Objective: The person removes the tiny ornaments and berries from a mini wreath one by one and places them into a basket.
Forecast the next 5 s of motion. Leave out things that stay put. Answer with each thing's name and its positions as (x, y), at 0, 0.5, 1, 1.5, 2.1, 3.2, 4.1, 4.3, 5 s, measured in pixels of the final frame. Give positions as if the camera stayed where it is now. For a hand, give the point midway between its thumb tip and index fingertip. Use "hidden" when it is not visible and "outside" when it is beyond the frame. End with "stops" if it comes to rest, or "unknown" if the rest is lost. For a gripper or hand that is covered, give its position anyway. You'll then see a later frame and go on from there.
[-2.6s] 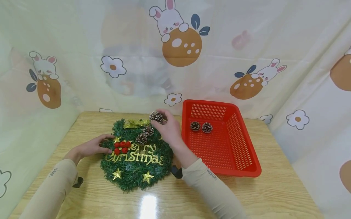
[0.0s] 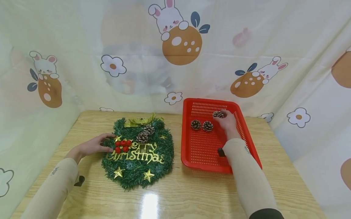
white-tipped pine cone: (218, 115) (219, 120) (218, 124) stops
right hand: (222, 113) (222, 119) (223, 119) (221, 111) (207, 100) (169, 108) (152, 129) (151, 132) (149, 135)

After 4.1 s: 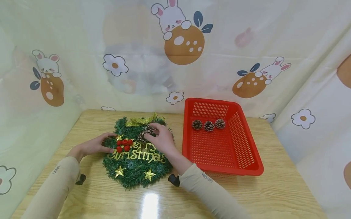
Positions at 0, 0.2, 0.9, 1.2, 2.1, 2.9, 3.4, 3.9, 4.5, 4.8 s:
white-tipped pine cone: (143, 137) (143, 137) (145, 137) (145, 137) (145, 137) (145, 137) (144, 131) (147, 122) (161, 107) (174, 103)
right hand: (154, 128) (153, 132) (150, 135) (150, 135) (150, 134) (149, 134) (148, 129) (150, 120) (165, 105) (178, 101)

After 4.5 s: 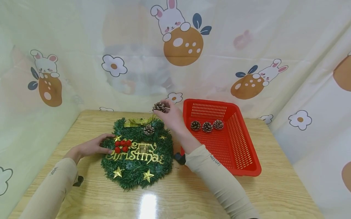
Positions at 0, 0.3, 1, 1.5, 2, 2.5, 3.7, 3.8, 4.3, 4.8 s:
white-tipped pine cone: (160, 108) (173, 104) (193, 106) (200, 110) (200, 113) (199, 116) (194, 120) stops
right hand: (164, 106) (177, 102) (197, 105) (203, 109) (204, 113) (203, 115) (202, 113) (202, 112) (197, 107) (188, 105)

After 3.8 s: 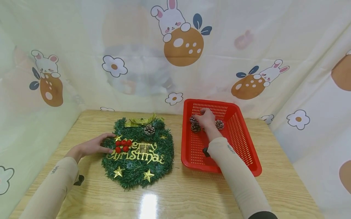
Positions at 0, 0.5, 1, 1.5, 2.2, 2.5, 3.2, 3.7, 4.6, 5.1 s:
right hand: (202, 113) (197, 107) (189, 105) (180, 106) (172, 105) (168, 105) (160, 112) (156, 117) (155, 125) (156, 127)

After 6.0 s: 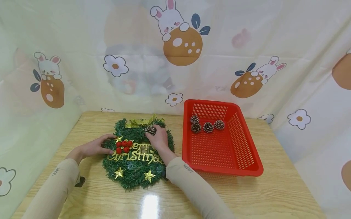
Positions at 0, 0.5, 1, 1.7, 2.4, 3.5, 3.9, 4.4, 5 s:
white-tipped pine cone: (150, 130) (150, 131) (151, 130) (152, 124) (159, 115) (193, 101) (206, 105) (213, 111) (213, 115)
right hand: (157, 128) (157, 128) (156, 128) (155, 122) (162, 113) (197, 99) (209, 102) (215, 109) (215, 115)

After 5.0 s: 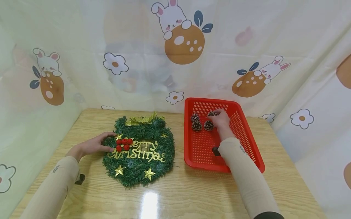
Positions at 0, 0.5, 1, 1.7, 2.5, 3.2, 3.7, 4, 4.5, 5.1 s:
right hand: (216, 114) (215, 115) (215, 115) (217, 113) (205, 101) (173, 100) (152, 108) (146, 114) (141, 126) (138, 135)

